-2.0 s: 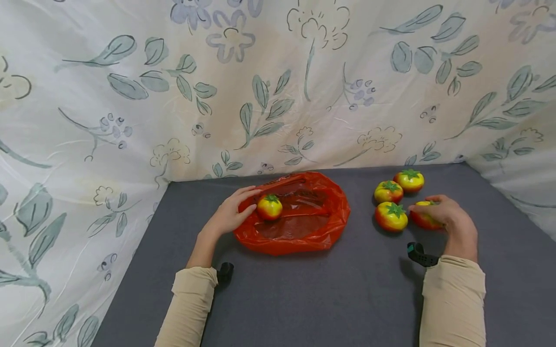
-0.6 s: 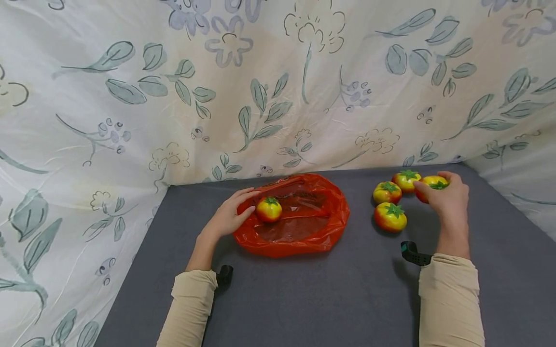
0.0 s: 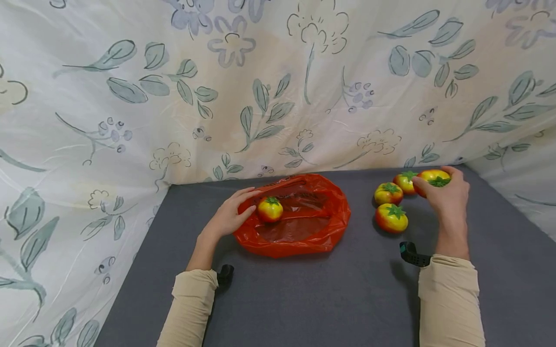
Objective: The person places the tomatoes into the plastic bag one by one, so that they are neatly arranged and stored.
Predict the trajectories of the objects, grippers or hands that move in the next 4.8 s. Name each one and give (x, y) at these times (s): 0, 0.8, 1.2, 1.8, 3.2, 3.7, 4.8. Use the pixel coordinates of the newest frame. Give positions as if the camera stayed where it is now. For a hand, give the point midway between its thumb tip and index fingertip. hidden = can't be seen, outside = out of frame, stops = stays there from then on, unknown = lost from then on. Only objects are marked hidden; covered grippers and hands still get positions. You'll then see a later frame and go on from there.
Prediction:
red and yellow tomato: (432, 183) (410, 184) (397, 182) (378, 182) (325, 191) (293, 207) (268, 228)
right hand: (437, 172) (413, 171) (400, 169) (378, 169) (319, 184) (286, 202) (260, 225)

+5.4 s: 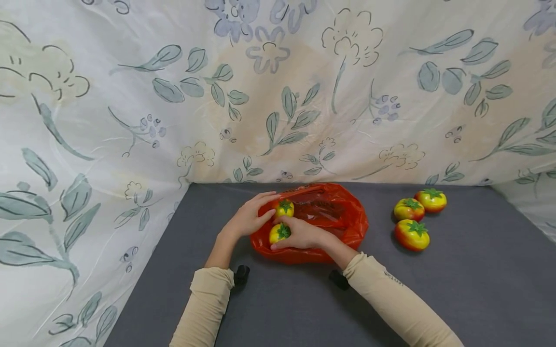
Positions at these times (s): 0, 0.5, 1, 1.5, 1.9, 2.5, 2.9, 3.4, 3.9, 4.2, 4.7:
right hand: (274, 235) (275, 239) (278, 235) (284, 231) (295, 218) (347, 183) (380, 179) (403, 178) (423, 185) (430, 192) (428, 203)

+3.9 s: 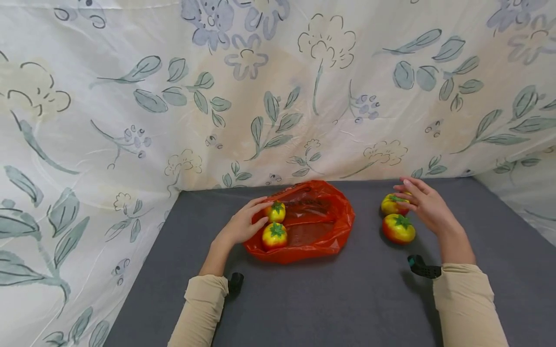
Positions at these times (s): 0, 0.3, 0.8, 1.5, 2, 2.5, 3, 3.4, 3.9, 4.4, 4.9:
red and yellow tomato: (399, 228) (399, 228) (399, 228) (399, 228) (399, 228) (398, 230) (399, 227) (400, 221) (398, 215) (392, 207) (382, 201)
right hand: (405, 180) (412, 185) (412, 196) (405, 204) (396, 213) (392, 221) (395, 217) (397, 211) (395, 204) (391, 197) (381, 190)

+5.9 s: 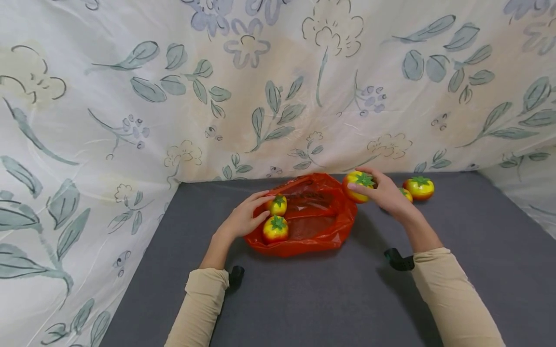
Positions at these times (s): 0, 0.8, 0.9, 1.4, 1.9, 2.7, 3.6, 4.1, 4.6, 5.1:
red and yellow tomato: (360, 187) (343, 186) (342, 186) (338, 184) (334, 184) (320, 189) (310, 193) (306, 197) (303, 199) (301, 201)
right hand: (357, 176) (341, 176) (340, 176) (335, 175) (330, 175) (314, 180) (304, 185) (301, 189) (298, 192) (296, 194)

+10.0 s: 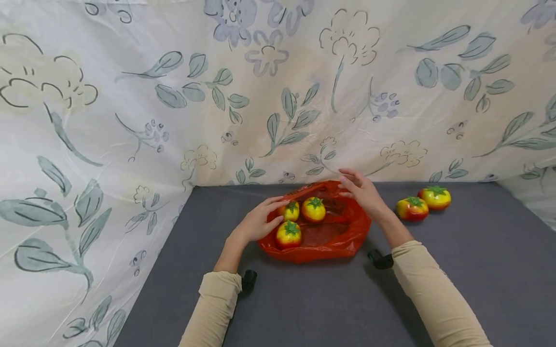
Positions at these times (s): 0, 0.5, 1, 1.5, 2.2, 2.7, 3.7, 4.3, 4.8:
right hand: (343, 174) (359, 168) (375, 169) (387, 167) (411, 167) (427, 166) (444, 168) (458, 172) (462, 180)

